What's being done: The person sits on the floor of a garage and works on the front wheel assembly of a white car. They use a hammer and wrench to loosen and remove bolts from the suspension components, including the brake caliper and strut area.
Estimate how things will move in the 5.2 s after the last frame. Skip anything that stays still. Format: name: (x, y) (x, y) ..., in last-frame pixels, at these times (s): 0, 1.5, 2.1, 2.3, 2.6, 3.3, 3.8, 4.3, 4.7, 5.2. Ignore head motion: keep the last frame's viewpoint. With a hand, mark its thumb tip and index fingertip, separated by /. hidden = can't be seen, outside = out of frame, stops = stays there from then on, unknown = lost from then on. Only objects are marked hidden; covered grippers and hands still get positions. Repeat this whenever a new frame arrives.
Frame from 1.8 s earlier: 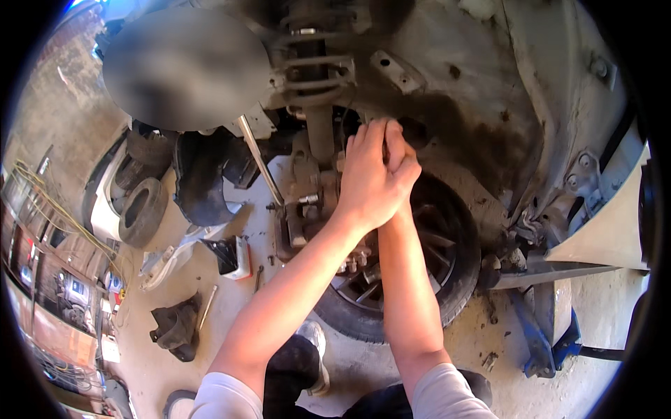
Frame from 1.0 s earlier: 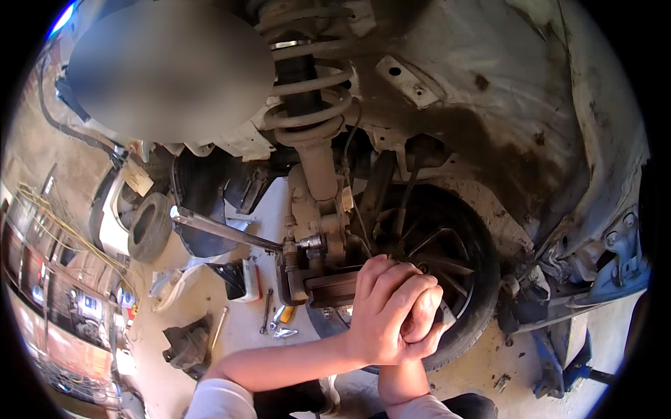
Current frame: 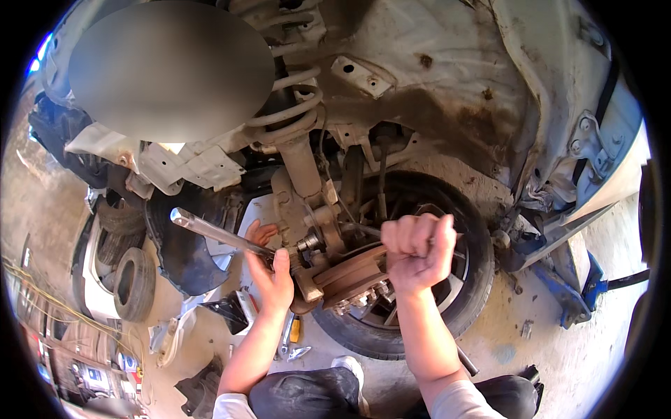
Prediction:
long chrome ratchet wrench: (228, 237) (222, 236) (256, 284) stops
offset box-end wrench: (375, 231) (358, 204) hidden hidden hidden hidden (353, 219) (390, 223) stops
small sledgehammer with dark handle: (453, 348) (453, 348) (453, 348) (453, 348) (453, 348) (453, 348) (453, 348) (453, 348) (443, 323) (514, 272)
left hand: (285, 249)/(255, 223) (280, 245)/(258, 224) (378, 186)/(361, 141) (415, 130)/(404, 126) (410, 146)/(404, 146) (434, 206)/(433, 200) (444, 256)/(443, 207) (408, 251)/(370, 182) (434, 234)/(424, 223) (423, 239)/(415, 231)
right hand: (453, 213)/(427, 252) (393, 125)/(394, 169) (387, 131)/(367, 162) (375, 125)/(354, 134) (367, 145)/(345, 148) (404, 181)/(376, 201) (432, 194)/(407, 239) (449, 193)/(407, 202) (427, 321)/(438, 304) (498, 266)/(508, 271)

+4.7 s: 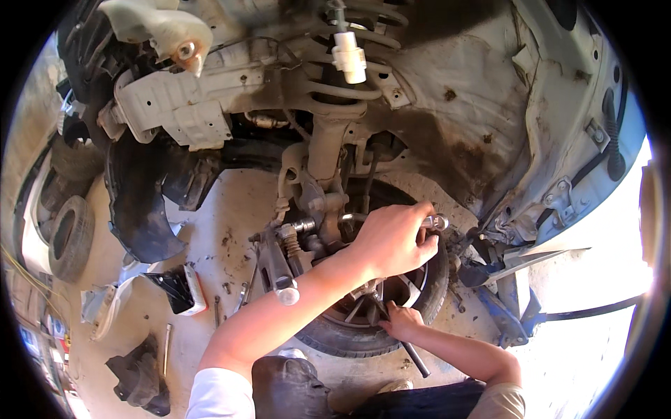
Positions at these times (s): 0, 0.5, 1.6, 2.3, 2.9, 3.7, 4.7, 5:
offset box-end wrench: (394, 220) (395, 217) (397, 223) (389, 229) (396, 235) (394, 240) stops
small sledgehammer with dark handle: (398, 327) (481, 284) (529, 201) (489, 256) (506, 233) (493, 261) (497, 266) (539, 247)
left hand: (432, 239)/(425, 228) (421, 242)/(416, 233) (418, 246)/(415, 238) (415, 250)/(412, 243) (414, 255)/(412, 249) (413, 262)/(412, 254) (413, 268)/(409, 262) (418, 271)/(413, 265)
right hand: (383, 323)/(393, 309) (467, 278)/(472, 283) (529, 195)/(532, 220) (505, 237)/(512, 253) (507, 244)/(516, 260) (493, 277)/(502, 281) (496, 280)/(504, 286) (530, 269)/(529, 278)

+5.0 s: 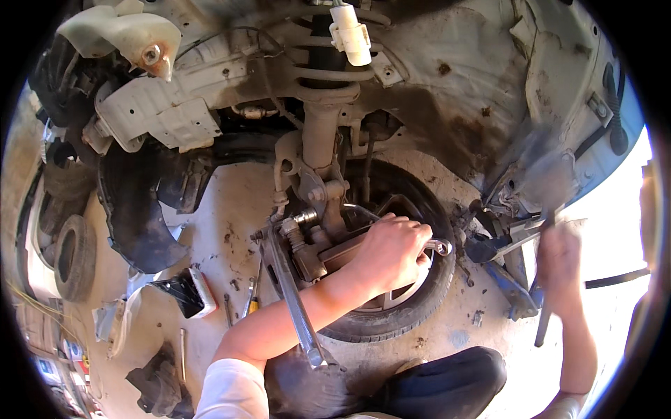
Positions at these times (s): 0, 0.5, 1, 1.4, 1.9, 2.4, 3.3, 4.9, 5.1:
long chrome ratchet wrench: (294, 296) (294, 296) (294, 296) (294, 296) (294, 296) (294, 296) (293, 283) (302, 280) (302, 283)
offset box-end wrench: (398, 227) (400, 231) (391, 236) (388, 234) (391, 234) (392, 242) (392, 242) (395, 224) (404, 213)
small sledgehammer with dark handle: (549, 225) (542, 232) (484, 279) (483, 275) (451, 281) (434, 284) (440, 283) hidden hidden
left hand: (428, 254)/(423, 248) (420, 256)/(413, 252) (417, 261)/(411, 256) (417, 260)/(412, 255) (422, 275)/(441, 234) (308, 337)/(283, 325) (344, 276)/(328, 302) (341, 266)/(324, 300) (337, 268)/(320, 299)
right hand: (542, 249)/(540, 258) (525, 250)/(525, 257) (498, 281)/(508, 283) (492, 278)/(501, 281) (453, 289)/(459, 286) (432, 292)/(438, 281) (435, 296)/(433, 286) (409, 239)/(403, 221) (418, 217)/(411, 208)

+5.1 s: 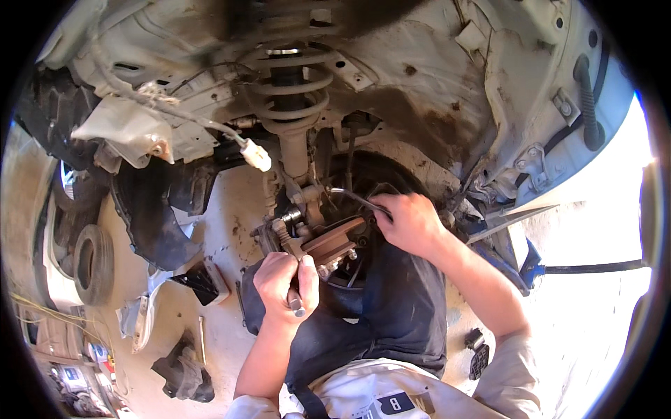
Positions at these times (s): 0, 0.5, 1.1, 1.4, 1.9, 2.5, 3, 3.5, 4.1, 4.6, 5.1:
long chrome ratchet wrench: (283, 270) (282, 269) (281, 271) (279, 269) (272, 267) (285, 264) (279, 259) (277, 254) (269, 241) (264, 235) (256, 231)
offset box-end wrench: (373, 206) (343, 183) (330, 163) (333, 163) (336, 168) (341, 168) (347, 171) (344, 174) (340, 177) (338, 172) (332, 164)
left hand: (307, 259)/(296, 282) (300, 260)/(290, 280) (294, 260)/(290, 276) (294, 260)/(290, 274) (285, 254)/(283, 276) (296, 347)/(295, 284) (258, 320)/(284, 314) (250, 317)/(278, 310) (225, 275)/(257, 276) (243, 208)/(257, 227) (199, 202)/(236, 214)
right hand: (382, 211)/(378, 203) (346, 168)/(352, 162) (315, 124)/(331, 140) (337, 110)/(337, 135) (343, 104)/(342, 128) (343, 121)/(337, 131) (345, 135)/(337, 138) (344, 144)/(335, 147) (341, 152)/(333, 155) (339, 129)/(331, 136) (334, 98)/(337, 121)

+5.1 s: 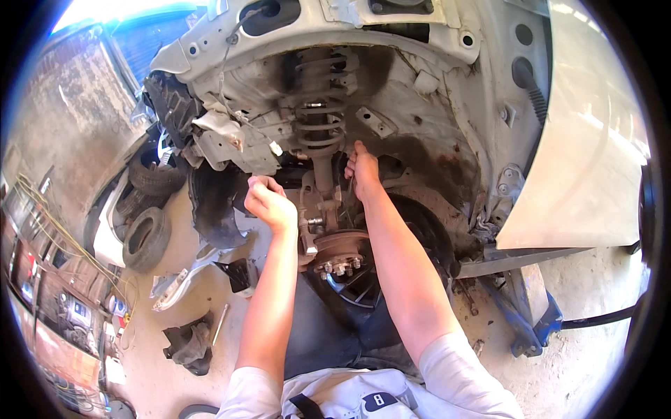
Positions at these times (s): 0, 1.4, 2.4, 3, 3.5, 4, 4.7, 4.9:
long chrome ratchet wrench: (281, 209) (285, 188) (286, 189) (276, 185) (290, 224) (277, 195) (286, 185) (284, 183)
left hand: (251, 177)/(270, 192) (271, 119)/(279, 131) (282, 131)/(285, 144) (269, 161)/(280, 182) (282, 222)/(293, 228) (276, 166)/(283, 180) (281, 121)/(281, 134) (284, 118)/(281, 133)
right hand: (355, 140)/(355, 156) (359, 145)/(361, 158) (360, 150)/(362, 165) (367, 147)/(365, 163) (366, 146)/(364, 164) (363, 145)/(361, 163) (359, 152)/(361, 162) (357, 147)/(359, 158)

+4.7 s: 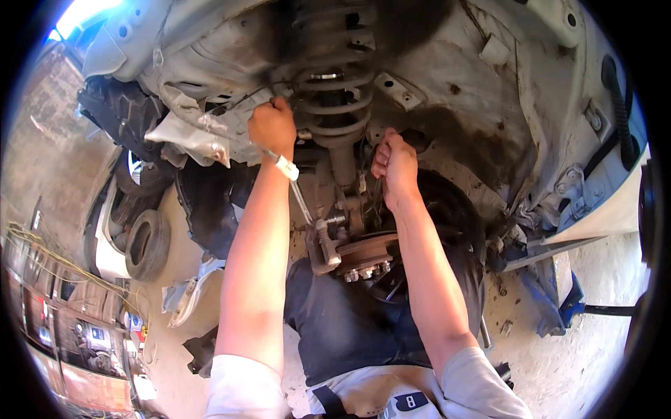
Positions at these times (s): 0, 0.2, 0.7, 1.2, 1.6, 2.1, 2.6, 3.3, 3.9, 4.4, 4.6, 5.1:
long chrome ratchet wrench: (292, 180) (290, 176) (277, 182) (285, 234) (308, 269) (297, 239) (291, 187) (281, 181) (293, 252) (306, 262) (300, 237) (296, 209)
left hand: (276, 98)/(277, 115) (279, 94)/(277, 113) (253, 123)/(267, 149) (267, 225)/(280, 242) (320, 283)/(312, 281) (286, 214)/(299, 229) (271, 121)/(276, 134) (255, 118)/(270, 147) (286, 251)/(292, 260) (308, 264)/(309, 266) (302, 226)/(306, 235) (275, 163)/(283, 179)

